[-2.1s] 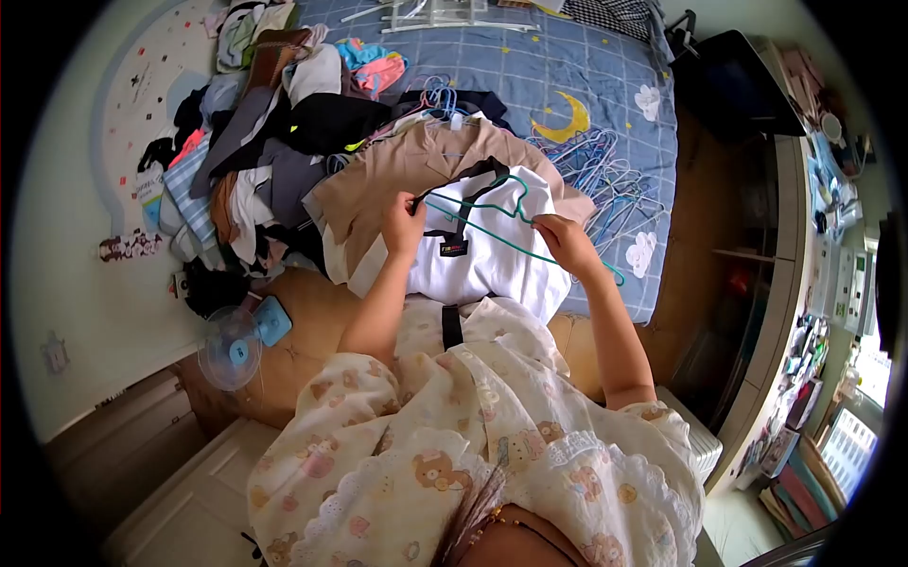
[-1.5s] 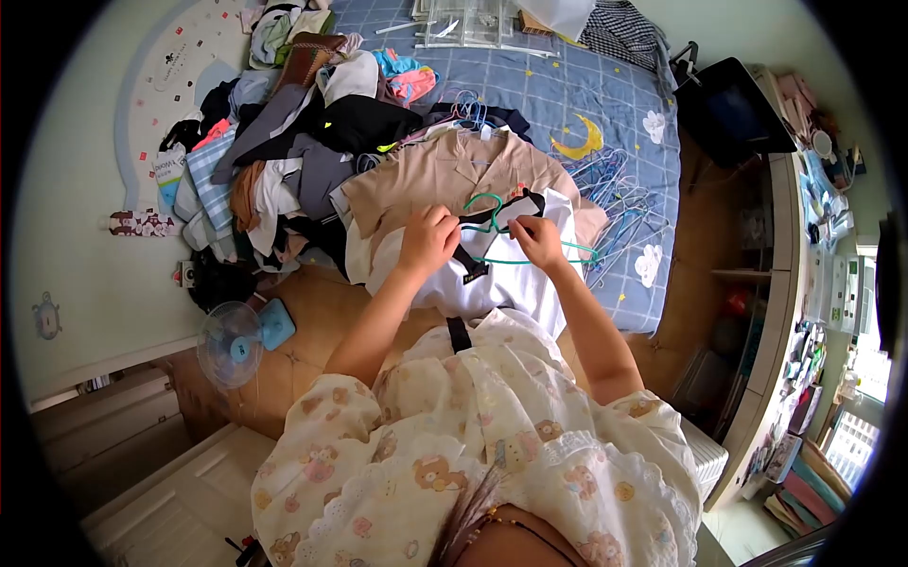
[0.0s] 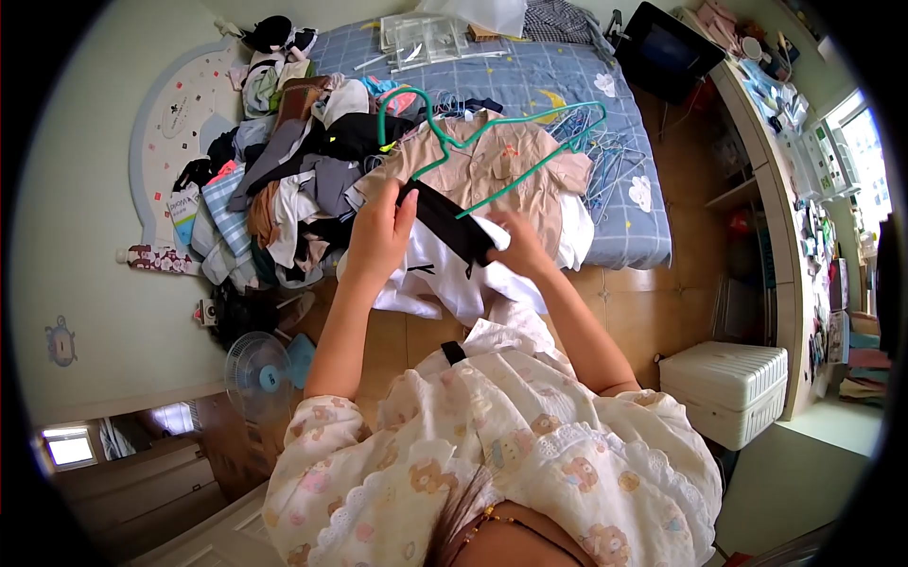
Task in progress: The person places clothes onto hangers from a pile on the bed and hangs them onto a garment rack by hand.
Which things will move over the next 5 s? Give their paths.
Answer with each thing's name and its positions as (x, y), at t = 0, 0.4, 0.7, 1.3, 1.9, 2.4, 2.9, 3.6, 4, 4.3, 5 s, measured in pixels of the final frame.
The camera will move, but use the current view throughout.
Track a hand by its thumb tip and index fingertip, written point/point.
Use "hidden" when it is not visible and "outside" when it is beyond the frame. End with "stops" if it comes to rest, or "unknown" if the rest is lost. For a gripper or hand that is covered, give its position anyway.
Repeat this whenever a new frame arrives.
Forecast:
white taekwondo top with black collar: (454, 269) (455, 272) (448, 262) (444, 258) (425, 266) (444, 257) (436, 262) (423, 257) (432, 240) (433, 213) (429, 230)
green hanger: (475, 163) (446, 171) (409, 171) (414, 163) (400, 185) (391, 191) (390, 185) (384, 171) (416, 159) (354, 111) (402, 90)
left hand: (417, 194)/(399, 205) (384, 205)/(369, 211) (346, 192)/(334, 189) (342, 188)/(334, 186) (357, 173)/(353, 171) (354, 199)/(337, 207) (353, 190)/(343, 187) (345, 176)/(333, 172) (389, 178)/(374, 176) (330, 108)/(330, 117) (313, 88)/(310, 79)
right hand: (489, 254)/(490, 216) (549, 174)/(540, 168) (557, 159)/(585, 113) (547, 169)/(608, 119) (540, 172)/(585, 117) (556, 156)/(572, 107) (560, 151)/(544, 118) (560, 145)/(528, 131) (563, 90)/(542, 73) (563, 51)/(549, 6) (553, 88)/(552, 74)

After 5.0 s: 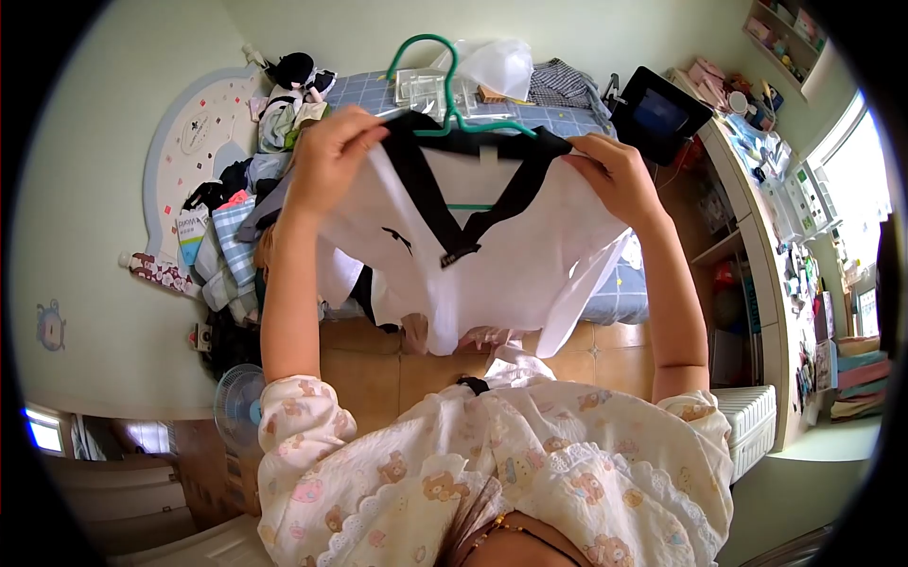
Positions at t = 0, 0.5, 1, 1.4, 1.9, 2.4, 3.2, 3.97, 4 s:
white taekwondo top with black collar: (468, 269) (471, 266) (480, 245) (476, 247) (472, 236) (502, 209) (478, 236) (453, 219) (451, 217)
green hanger: (457, 149) (469, 153) (466, 127) (486, 150) (512, 116) (565, 85) (472, 117) (414, 80) (418, 82)
left hand: (381, 132)/(379, 124) (393, 173)/(373, 167) (392, 148)/(368, 149) (390, 135)/(371, 134) (327, 187)/(300, 184) (299, 197)/(286, 168) (398, 137)/(380, 122) (335, 100)/(314, 107) (337, 97)/(315, 105)
right hand: (574, 159)/(573, 147) (592, 159)/(588, 139) (647, 131)/(636, 101) (591, 159)/(591, 151) (614, 134)/(612, 122) (649, 124)/(647, 111) (584, 125)/(582, 104) (633, 107)/(625, 98) (637, 101)/(628, 92)

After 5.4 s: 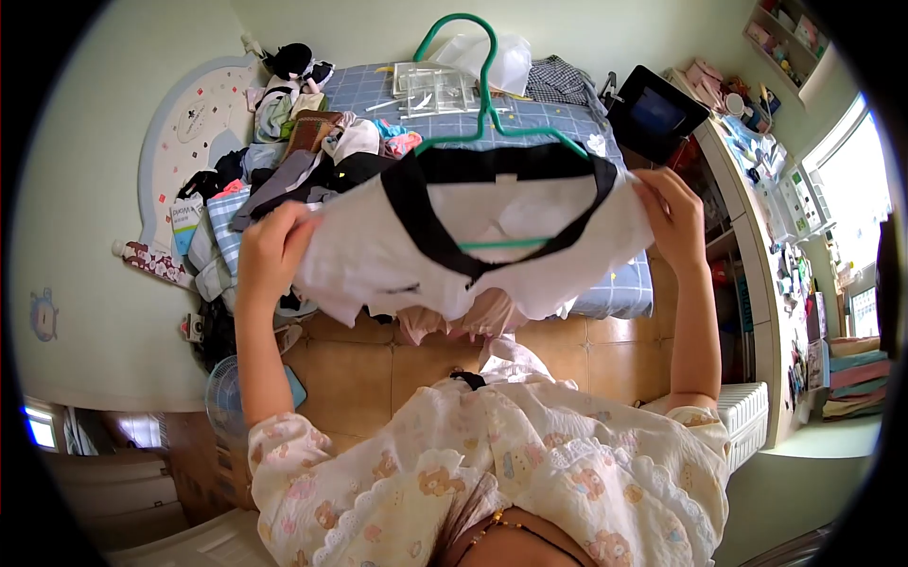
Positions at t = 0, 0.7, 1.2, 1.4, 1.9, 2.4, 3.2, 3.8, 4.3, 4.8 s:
white taekwondo top with black collar: (475, 262) (478, 254) (476, 221) (461, 216) stops
green hanger: (494, 156) (479, 206) (463, 170) stops
black T-shirt with neon yellow panels: (355, 170) (355, 170) (355, 170) (355, 170) (355, 170) (365, 168) (380, 192) (427, 137) (546, 167) (455, 211)
left hand: (313, 218)/(304, 217) (374, 212)/(367, 204) (414, 196)/(410, 176) (443, 234)/(439, 210) (370, 277)/(357, 258) (341, 181)/(341, 174) (398, 188)/(398, 185) (390, 200)/(415, 212) (432, 166)/(443, 158) (432, 184)/(411, 170)
right hand: (643, 186)/(638, 178) (576, 190)/(573, 185) (509, 158)/(518, 148) (502, 204)/(505, 195) (498, 241)/(494, 245) (467, 236)/(464, 240) (417, 181)/(404, 194) (454, 114)/(437, 109) (593, 132)/(574, 115) (531, 218)/(528, 211)

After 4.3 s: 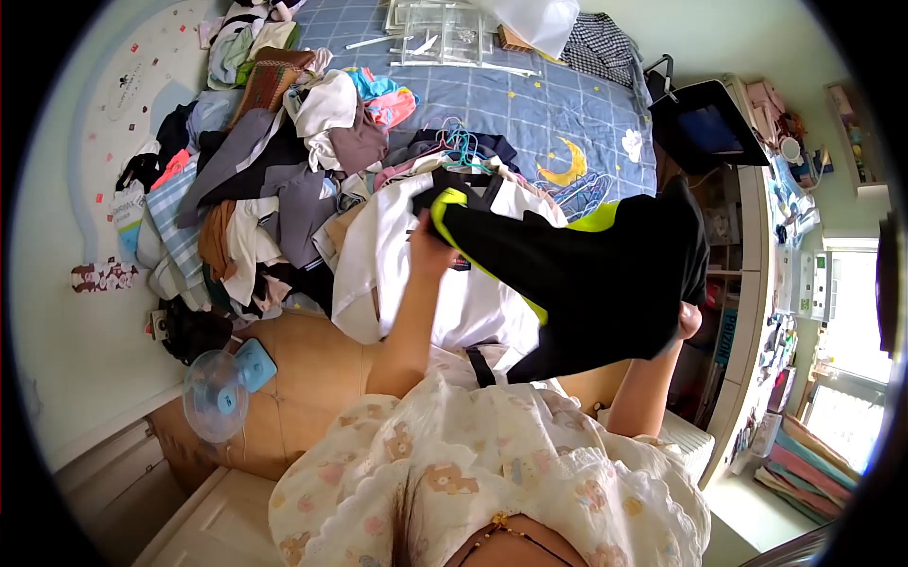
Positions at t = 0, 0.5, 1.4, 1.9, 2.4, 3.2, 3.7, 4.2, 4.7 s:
black T-shirt with neon yellow panels: (589, 283) (444, 282) (477, 290) (536, 380) (491, 298) (518, 300) (506, 279) (513, 261) (517, 264)
white wire hanger: hidden hidden hidden hidden hidden hidden hidden (599, 264) (617, 282)
left hand: (425, 210)/(443, 197) (423, 274)/(393, 255) (390, 306)/(394, 270) (251, 469)/(261, 456) (376, 250)/(390, 243) (499, 256)/(504, 250) (461, 232)/(459, 227) (465, 208)/(459, 206) (479, 205)/(475, 203)
right hand: (677, 316)/(666, 260) (544, 294)/(541, 276) (581, 255)/(578, 243) (714, 393)/(710, 380) (595, 241)/(591, 235) (608, 271)/(602, 266) (577, 280)/(583, 285) (583, 265)/(598, 278) (612, 297)/(632, 299)

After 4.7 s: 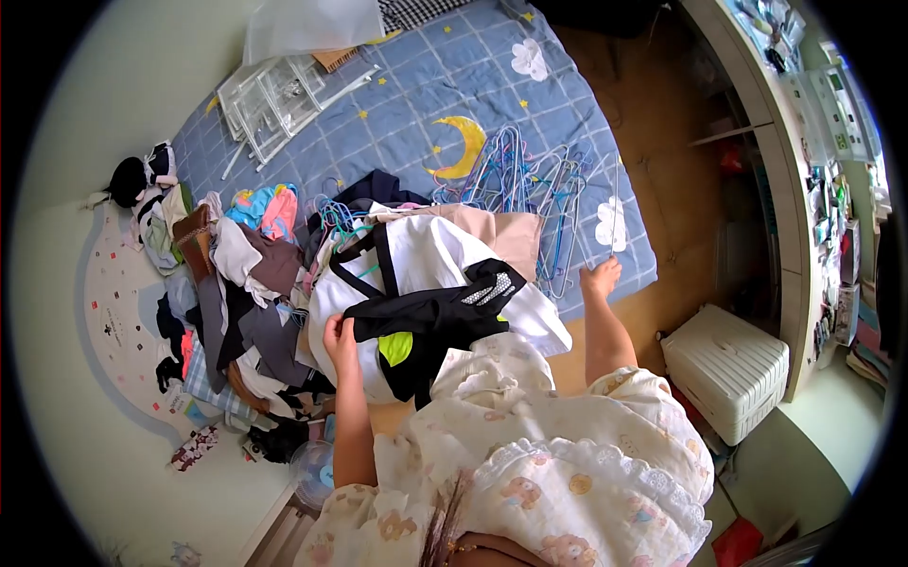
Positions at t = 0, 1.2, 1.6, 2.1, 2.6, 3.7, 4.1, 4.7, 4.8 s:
black T-shirt with neon yellow panels: (433, 323) (429, 354) (407, 372) (374, 480) (352, 545) (373, 563) (376, 556) (375, 530) (373, 530)
white wire hanger: (585, 248) (583, 230) (438, 332) (401, 388) (373, 461) (336, 513) (326, 527) (353, 518) (361, 517)
left hand: (347, 317)/(345, 314) (347, 352)/(347, 354) (303, 357)/(305, 358) (325, 500)/(314, 499) outside outside outside (292, 537)/(276, 533) (273, 536)/(265, 529)
right hand: (584, 270)/(611, 259) (580, 261)/(593, 246) (540, 392)/(506, 384) (458, 474)/(431, 459) (457, 499)/(461, 468) outside outside outside outside

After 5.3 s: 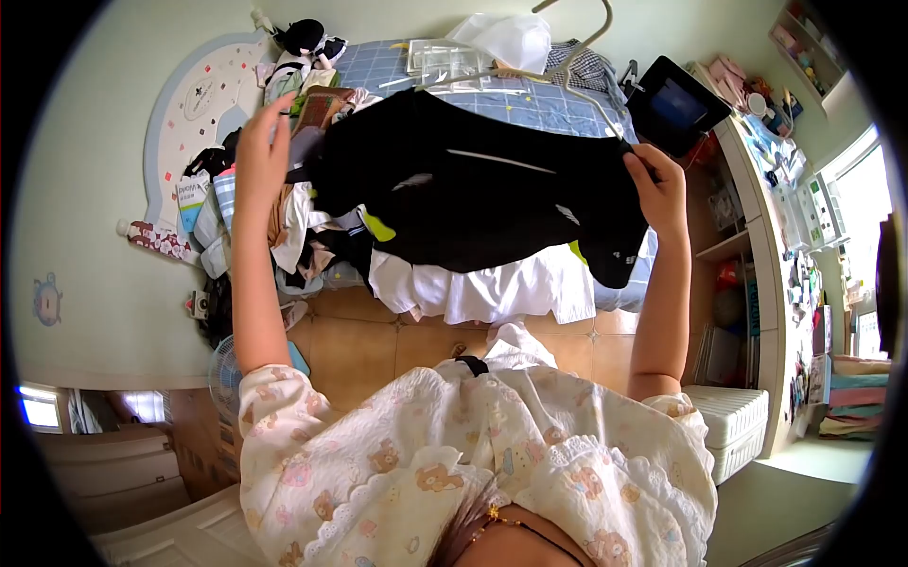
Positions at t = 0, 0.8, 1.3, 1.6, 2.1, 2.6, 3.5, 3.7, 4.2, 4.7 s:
black T-shirt with neon yellow panels: (475, 191) (466, 232) (478, 288) (484, 263) (487, 218) stops
white wire hanger: (532, 108) (481, 156) (481, 243) (488, 213) (480, 162) stops
cream garment with blue striped trim: (366, 123) (366, 123) (366, 123) (366, 123) (366, 123) (366, 123) (366, 123) (368, 113) (373, 126) (384, 171)
left hand: (287, 117)/(293, 97) (348, 180)/(344, 175) (354, 263)/(344, 261) (387, 224)/(384, 218) (441, 164)/(430, 140) (432, 286)/(413, 258) (362, 159)/(360, 138) (365, 131)/(365, 116) (380, 139)/(381, 139) (381, 202)/(387, 202)
right hand: (623, 158)/(622, 155) (610, 195)/(610, 187) (605, 245)/(608, 239) (585, 201)/(585, 196) (520, 152)/(532, 134) (521, 233)/(519, 214) (457, 214)/(460, 197) (452, 198)/(454, 182) (415, 158)/(418, 155) (400, 171)/(398, 173)

